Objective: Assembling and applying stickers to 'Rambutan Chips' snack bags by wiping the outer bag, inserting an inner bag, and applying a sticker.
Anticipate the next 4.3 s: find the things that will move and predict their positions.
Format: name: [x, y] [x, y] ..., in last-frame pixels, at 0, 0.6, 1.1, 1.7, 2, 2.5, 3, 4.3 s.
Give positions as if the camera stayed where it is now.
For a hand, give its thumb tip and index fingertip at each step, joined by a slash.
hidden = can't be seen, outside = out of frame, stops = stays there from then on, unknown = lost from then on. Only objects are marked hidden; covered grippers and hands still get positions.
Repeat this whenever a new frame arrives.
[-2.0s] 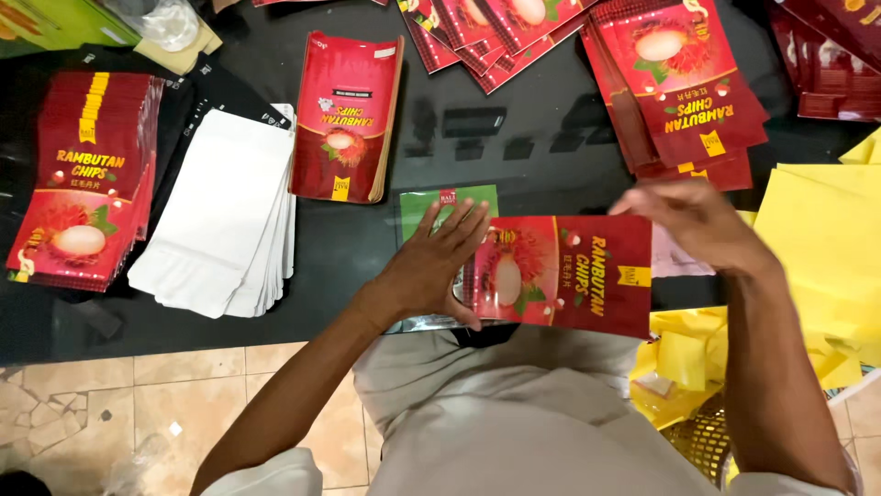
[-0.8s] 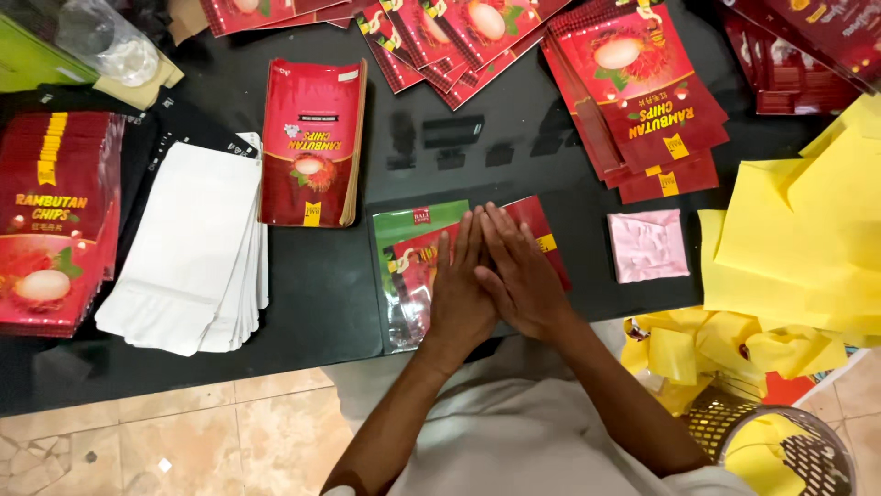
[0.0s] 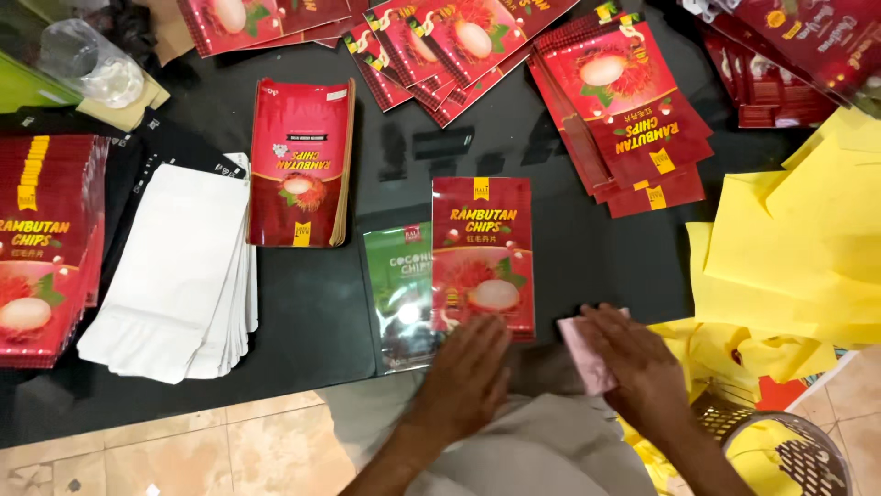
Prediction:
white pouch with red Rambutan Chips label: [482, 256] [497, 241] [490, 239] [490, 239] [488, 239] [488, 241] [487, 242] [478, 245]
folded pink cloth: [592, 350] [487, 212] [453, 209] [429, 220] [519, 329] [482, 193] [507, 312] [472, 200]
left hand: [507, 362]/[504, 319] [524, 353]/[551, 331] [530, 341]/[552, 323] [532, 346]/[545, 330] [532, 348]/[530, 347] [483, 335]/[457, 212] [463, 222]/[459, 207] [576, 362]/[568, 295]
right hand: [612, 359]/[580, 314] [511, 236]/[481, 203] [485, 211]/[452, 197] [448, 220]/[429, 209] [524, 326]/[508, 304] [512, 203]/[485, 194] [518, 304]/[498, 300] [491, 206]/[470, 196]

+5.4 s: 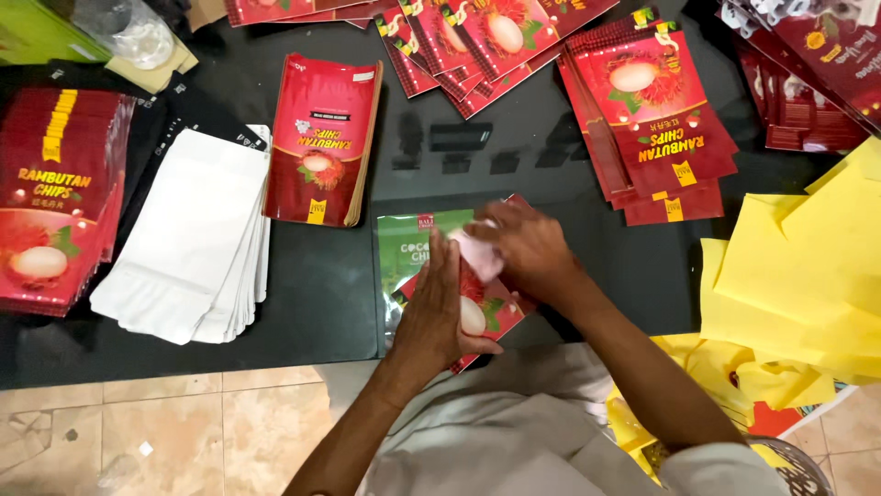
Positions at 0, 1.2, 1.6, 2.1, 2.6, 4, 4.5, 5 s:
white pouch with red Rambutan Chips label: [471, 282] [447, 282] [453, 282] [494, 273] [474, 263] [499, 259] stops
red Rambutan Chips back sticker: [321, 141] [321, 141] [321, 141] [321, 141] [313, 133] [546, 360] [538, 380] [530, 373]
folded pink cloth: [478, 251] [504, 211] [598, 316] [648, 263] stops
left hand: [503, 357]/[453, 240] [526, 306]/[492, 221] [531, 329]/[502, 237] [542, 336]/[545, 339] [381, 229]/[362, 200] [517, 311]/[534, 303] [516, 325]/[522, 336] [514, 326]/[516, 329]
right hand: [479, 237]/[474, 233] [503, 207]/[491, 201] [583, 313]/[575, 307] [613, 260]/[602, 225] [480, 286]/[482, 234] [587, 312]/[613, 271] [528, 308]/[532, 303] [527, 310]/[531, 305]

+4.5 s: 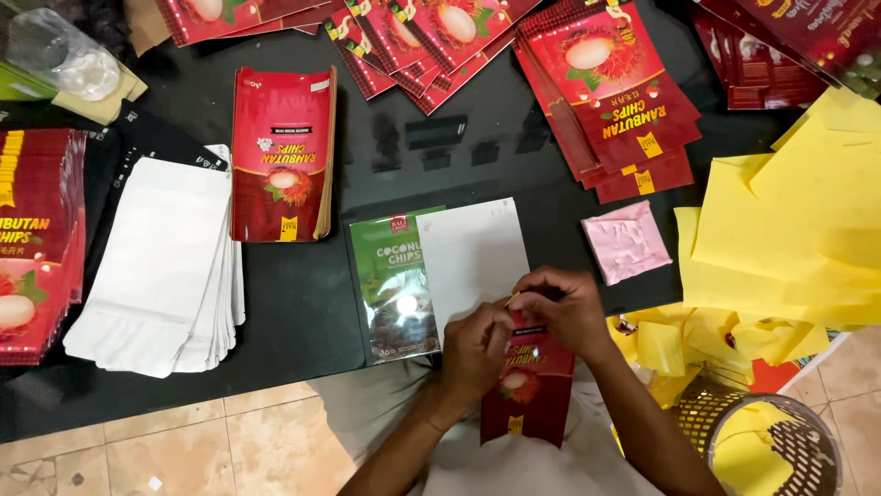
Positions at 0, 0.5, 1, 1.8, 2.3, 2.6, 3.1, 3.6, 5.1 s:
white pouch with red Rambutan Chips label: [475, 262] [475, 262] [475, 262] [475, 262] [475, 262] [474, 262] [472, 262] [471, 263] [481, 283]
red Rambutan Chips back sticker: [530, 369] [519, 364] [516, 364] [498, 364] [481, 287] [480, 287] [480, 287] [487, 289] [435, 306]
yellow backing sheet: hidden hidden [504, 291] [573, 317] hidden hidden hidden hidden [460, 260]
left hand: [502, 317]/[508, 328] [498, 319]/[500, 322] [496, 318]/[494, 306] [427, 299]/[430, 303] [421, 226]/[418, 244] [416, 222]/[420, 243] [413, 221]/[418, 240] [419, 222]/[405, 236] [443, 346]/[422, 250]
right hand: [511, 299]/[515, 294] [508, 302]/[512, 296] [511, 301]/[505, 280] [580, 333]/[536, 277] [514, 222]/[519, 186] [511, 216]/[504, 203] [512, 215]/[504, 202] [509, 221]/[505, 214] [490, 291]/[499, 283]

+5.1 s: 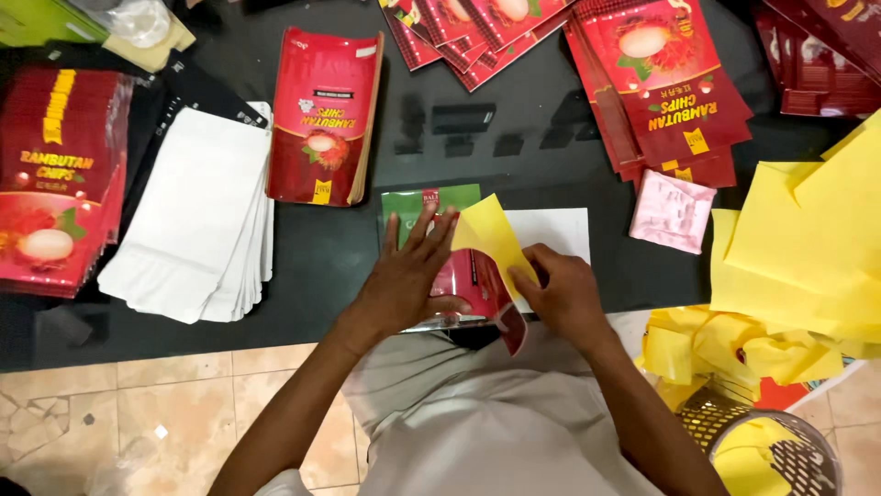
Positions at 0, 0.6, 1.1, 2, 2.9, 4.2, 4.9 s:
white pouch with red Rambutan Chips label: [530, 255] [481, 250] [480, 258] [500, 204] [493, 199] [525, 208] [524, 250]
red Rambutan Chips back sticker: [465, 282] [481, 251] [480, 251] [509, 221] [507, 209] [513, 216] [502, 253]
folded pink cloth: [672, 211] [672, 211] [672, 211] [533, 267] [470, 191] [480, 214] [595, 316]
yellow backing sheet: [493, 241] [804, 275] stops
left hand: [472, 322]/[460, 224] [513, 268]/[503, 218] [465, 338]/[410, 245] [540, 332]/[563, 306] [532, 323]/[559, 298] [473, 171]/[475, 168] [524, 306]/[525, 296]
right hand: [521, 274]/[531, 267] [502, 261]/[513, 205] [519, 251]/[551, 196] [554, 273]/[527, 245] [517, 215]/[467, 184] [487, 222]/[469, 208] [616, 327]/[589, 292]

